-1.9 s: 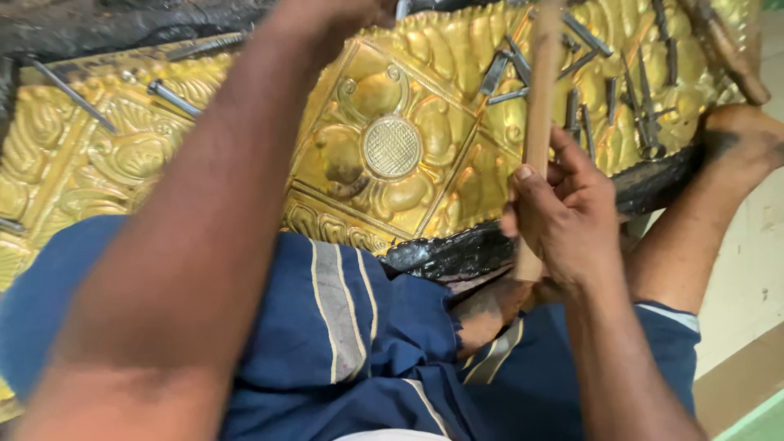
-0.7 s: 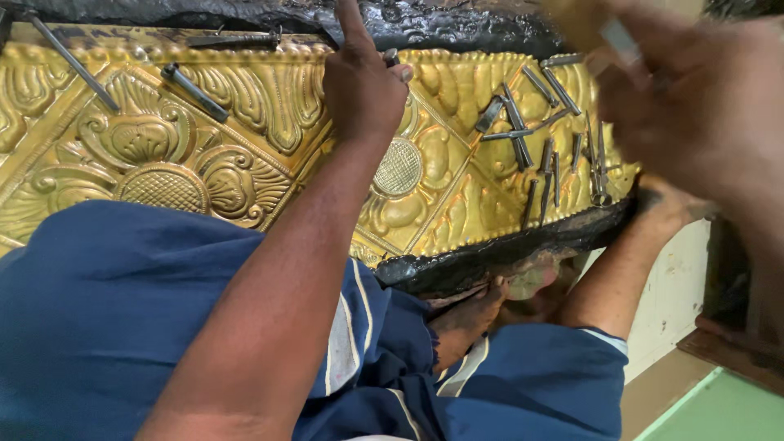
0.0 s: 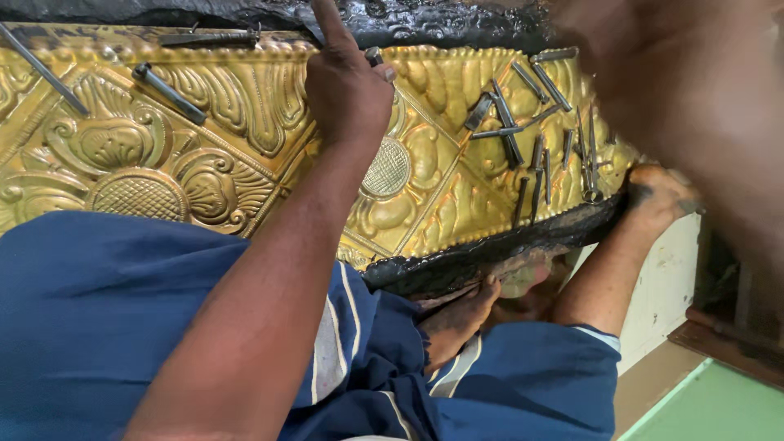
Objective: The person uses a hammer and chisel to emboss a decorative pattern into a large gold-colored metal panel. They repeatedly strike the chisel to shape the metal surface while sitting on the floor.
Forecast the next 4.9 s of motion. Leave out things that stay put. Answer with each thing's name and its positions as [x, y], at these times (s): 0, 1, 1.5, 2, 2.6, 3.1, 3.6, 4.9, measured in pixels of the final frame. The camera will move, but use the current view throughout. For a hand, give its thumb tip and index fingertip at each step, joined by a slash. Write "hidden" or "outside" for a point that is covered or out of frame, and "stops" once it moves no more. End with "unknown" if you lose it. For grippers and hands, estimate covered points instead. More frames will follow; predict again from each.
small hammer with light wooden handle: hidden hidden [528, 95] [559, 118] [594, 145] [516, 170] [548, 191] [474, 210]
short dark steel chisel: [375, 60] [397, 62] [406, 63] [408, 68] [412, 75] [421, 82] [408, 93] [426, 108]
left hand: [382, 63]/outside [395, 57]/[380, 41] [402, 69]/[393, 52] [412, 69]/[398, 67] [422, 83]/[403, 73] [418, 80]/[402, 74] [414, 77]/[402, 77] [416, 109]/[425, 104]
right hand: [578, 23]/[579, 27] [602, 72]/[610, 80] [613, 80]/[605, 112] [629, 98]/[607, 127] [584, 165]/[600, 141] [541, 204]/[541, 192] [519, 229]/[545, 202] [473, 245]/[496, 220]

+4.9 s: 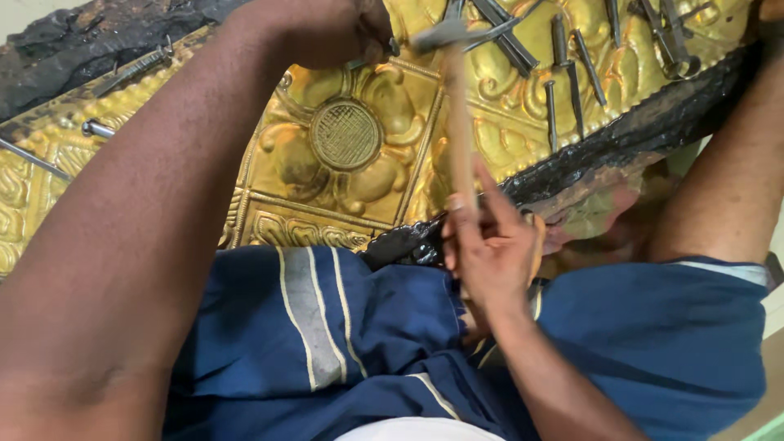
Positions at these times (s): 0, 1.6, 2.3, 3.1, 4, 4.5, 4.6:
small hammer with light wooden handle: [461, 153] [693, 202] [455, 178] [445, 145] [394, 89] outside [371, 1]
short dark steel chisel: [385, 49] hidden [194, 114] [295, 21] [284, 2] outside outside
left hand: [372, 57]/[383, 46] outside [186, 88]/[169, 67] [306, 32]/outside [290, 8]/outside [285, 5]/outside outside
right hand: [467, 197]/[498, 154] [551, 226]/[574, 201] [458, 212]/[459, 162] [452, 200]/[479, 139] [432, 123]/[439, 52] [435, 48]/outside [454, 40]/outside

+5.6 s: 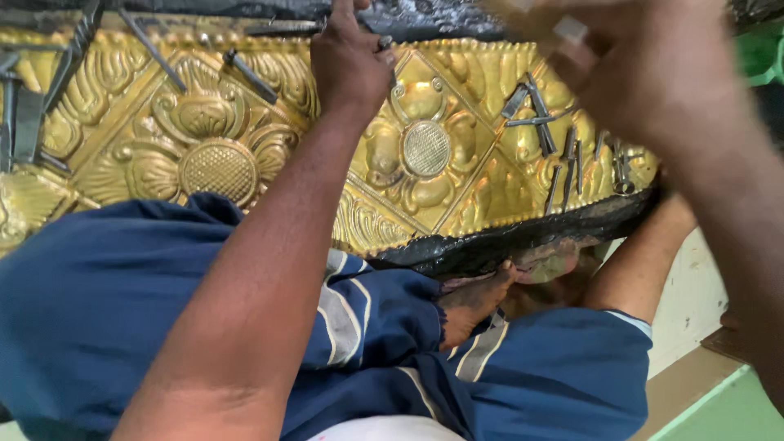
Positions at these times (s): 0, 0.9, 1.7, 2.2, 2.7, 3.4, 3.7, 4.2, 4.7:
small hammer with light wooden handle: [564, 31] [466, 73] [441, 131] [436, 130] [452, 130] [465, 172] [427, 190] [423, 189] [441, 183]
short dark steel chisel: [385, 44] [368, 71] hidden hidden hidden [371, 105] [383, 112] [394, 117] hidden
left hand: [393, 47]/[366, 3] [367, 73]/[349, 41] [358, 78]/[336, 71] [364, 90]/[341, 72] [360, 88]/[351, 71] [355, 104]/[366, 77] [368, 98]/[368, 83] [370, 108]/[375, 74] [378, 105]/[380, 76]
right hand: [567, 45]/[563, 15] [513, 120]/[489, 62] [522, 178]/[474, 136] [529, 178]/[498, 155] [528, 179]/[499, 153] [488, 226]/[489, 174] [468, 237]/[450, 184] [460, 238]/[448, 196] [465, 233]/[458, 189]

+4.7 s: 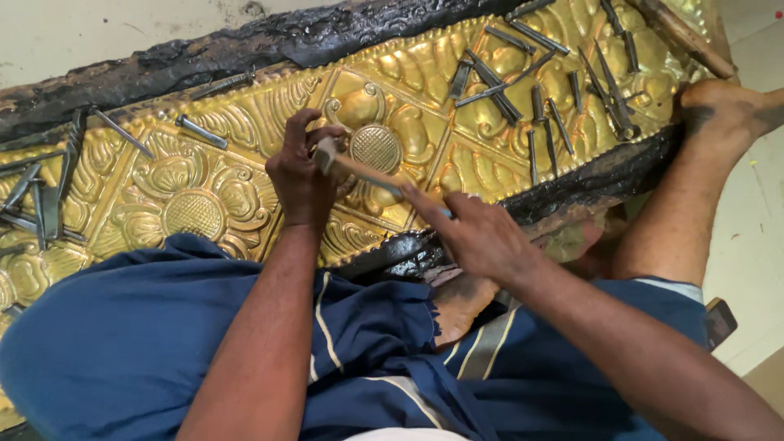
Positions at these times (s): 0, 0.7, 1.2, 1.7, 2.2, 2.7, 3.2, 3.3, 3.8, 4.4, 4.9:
small hammer with light wooden handle: [398, 187] [411, 185] [416, 193] [434, 229] [432, 251] [432, 251] [432, 251] [431, 247] [435, 227] [430, 168] [513, 149]
short dark steel chisel: hidden hidden [348, 142] [301, 97] [283, 89] [287, 108] [290, 126] [290, 126] hidden hidden hidden
thick steel chisel with flat wide tip: [459, 80] [459, 80] [459, 80] [459, 80] [459, 81] [432, 81] [296, 44] [304, 54] [318, 82] [332, 88] [329, 86]
left hand: [329, 134]/[318, 110] [338, 140]/[333, 113] [334, 136]/[331, 106] [307, 108]/[297, 93] [306, 123]/[280, 101] [344, 73]/[336, 19] [306, 55]/[312, 44] [305, 58]/[310, 52] [317, 83]/[337, 72] [329, 96]/[344, 76] [332, 102]/[333, 70]
right hand: [438, 228]/[405, 190] [448, 228]/[422, 190] [445, 228]/[436, 190] [437, 242]/[436, 213] [457, 91]/[462, 55] [422, 74]/[442, 70] [415, 170]/[436, 134] [421, 232]/[444, 202] [429, 261]/[431, 230] [427, 225]/[440, 183] [463, 211]/[488, 159]

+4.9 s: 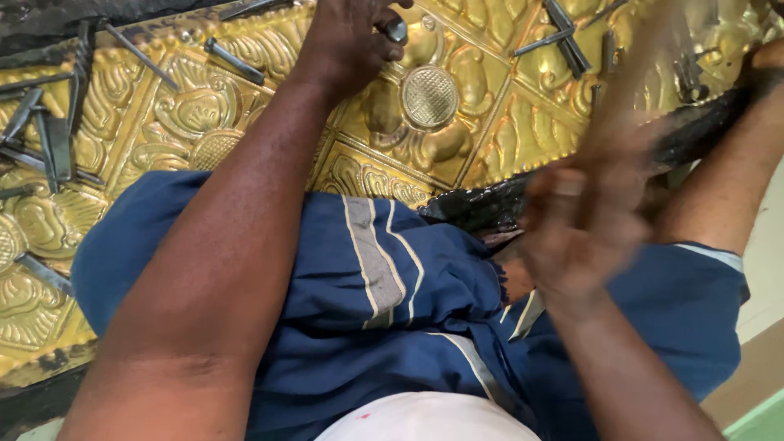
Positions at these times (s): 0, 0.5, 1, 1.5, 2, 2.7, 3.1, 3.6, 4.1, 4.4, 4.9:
small hammer with light wooden handle: [619, 104] [482, 114] [526, 136] [475, 130] [483, 147] [491, 142] [512, 156] [514, 149] [519, 143] [694, 212] [538, 181]
thick steel chisel with flat wide tip: [394, 31] [393, 41] [409, 57] [412, 64] [414, 71] [422, 76] [427, 76] [435, 82] [443, 77] outside [356, 7]
left hand: [400, 47]/[405, 9] [395, 47]/[404, 14] [408, 56]/[412, 30] [408, 71]/[408, 38] [412, 63]/[417, 33] [414, 65]/[426, 40] [410, 68]/[423, 50] [417, 66]/[435, 44] [424, 58]/[436, 36] outside [366, 14]/outside
right hand: [556, 173]/[599, 113] [509, 187]/[517, 131] [531, 197]/[550, 165] [515, 201]/[533, 155] [518, 201]/[537, 159] [518, 206]/[536, 169] [528, 201]/[559, 174] [533, 202]/[561, 174] [534, 203]/[558, 175] [631, 180]/[639, 167] [537, 218]/[527, 210]

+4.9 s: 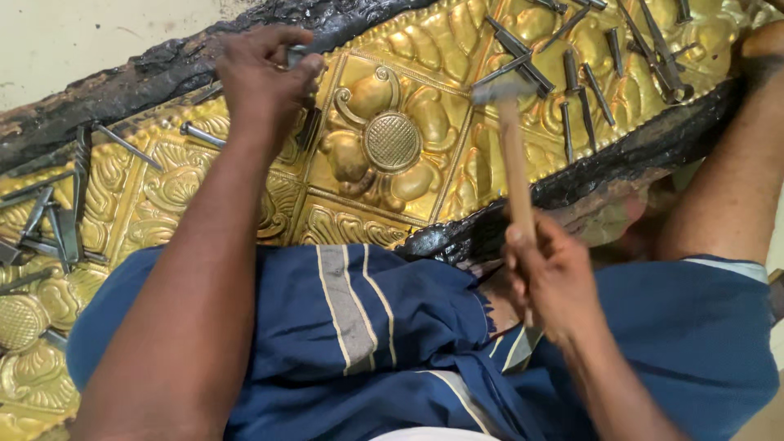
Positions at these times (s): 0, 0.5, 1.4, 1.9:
small hammer with light wooden handle: [518, 190] [534, 188] hidden hidden
thick steel chisel with flat wide tip: [298, 56] [398, 52] [407, 57] [413, 64]
left hand: [312, 58]/[307, 39] [409, 63]/[403, 43] [413, 71]/[401, 59] [416, 77]/[405, 65]
right hand: [513, 233]/[504, 224] [524, 238]/[517, 214] [548, 169]/[551, 149] [501, 182]/[520, 145]

